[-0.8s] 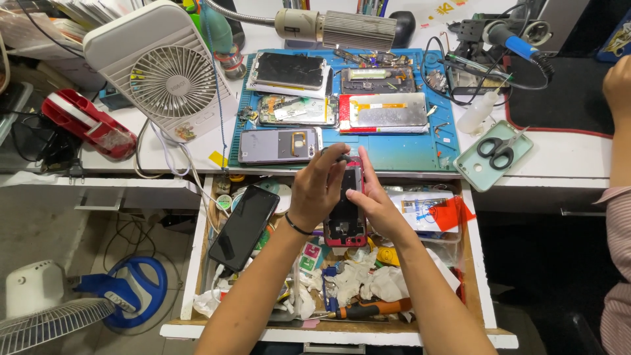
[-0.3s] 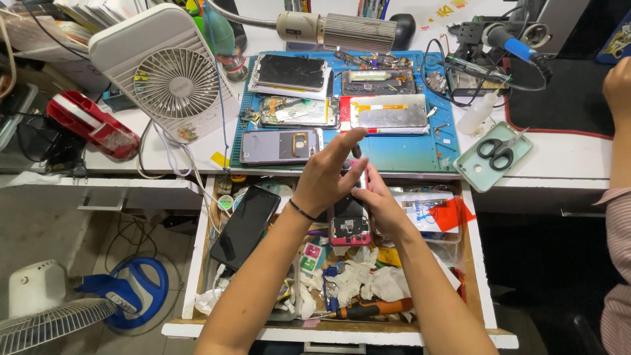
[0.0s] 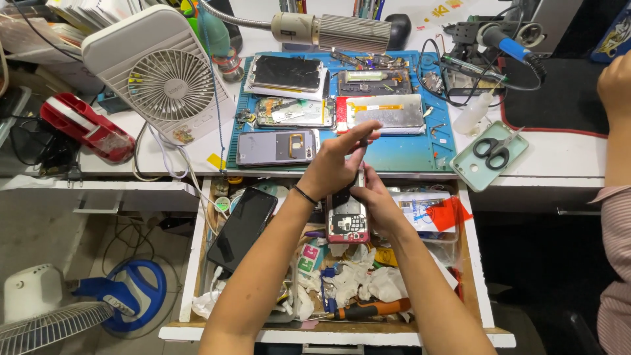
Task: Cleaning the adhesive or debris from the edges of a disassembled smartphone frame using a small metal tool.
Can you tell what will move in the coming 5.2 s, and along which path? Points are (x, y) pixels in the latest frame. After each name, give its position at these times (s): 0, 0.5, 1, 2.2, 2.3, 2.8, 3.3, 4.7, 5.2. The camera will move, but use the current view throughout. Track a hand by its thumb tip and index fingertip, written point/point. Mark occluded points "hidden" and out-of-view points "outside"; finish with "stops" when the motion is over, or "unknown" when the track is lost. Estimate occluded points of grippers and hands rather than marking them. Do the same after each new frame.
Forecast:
red smartphone frame: (347, 201) (349, 201) (346, 199) (349, 200) (349, 200) (350, 195) (360, 187) stops
small dark precision screwdriver: (357, 151) (358, 144) hidden hidden hidden (324, 134) (251, 154) (260, 159) (272, 161)
left hand: (370, 147)/(383, 119) (376, 139)/(365, 113) (370, 146)/(381, 120) (370, 140)/(367, 117) (370, 144)/(370, 120) (331, 139)/(316, 110) (253, 157)/(232, 136) (249, 166)/(271, 147) (246, 175)/(266, 140)
right hand: (349, 194)/(352, 161) (348, 188)/(351, 157) (349, 188)/(352, 160) (351, 188)/(355, 160) (351, 188)/(356, 157) (354, 185)/(361, 155) (371, 177)/(359, 163) stops

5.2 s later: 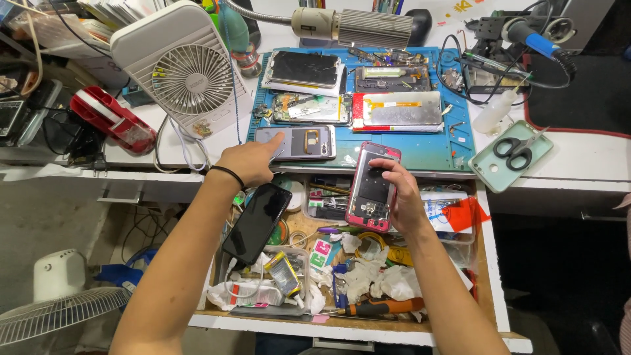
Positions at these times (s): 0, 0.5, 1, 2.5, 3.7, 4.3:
red smartphone frame: (374, 186) (370, 187) (370, 187) (366, 190) (352, 200) (355, 196)
small dark precision screwdriver: (286, 157) (302, 159) (350, 179) (341, 162) (329, 160) (319, 158)
left hand: (260, 171)/(279, 136) (288, 172)/(313, 121) (333, 189)/(365, 143) (346, 165)/(328, 135) (334, 165)/(322, 148) (328, 161)/(316, 148)
right hand: (384, 173)/(372, 161) (377, 175)/(366, 165) (368, 173)/(364, 174) (374, 169)/(370, 181) (356, 194)/(365, 150) (361, 187)/(370, 147)

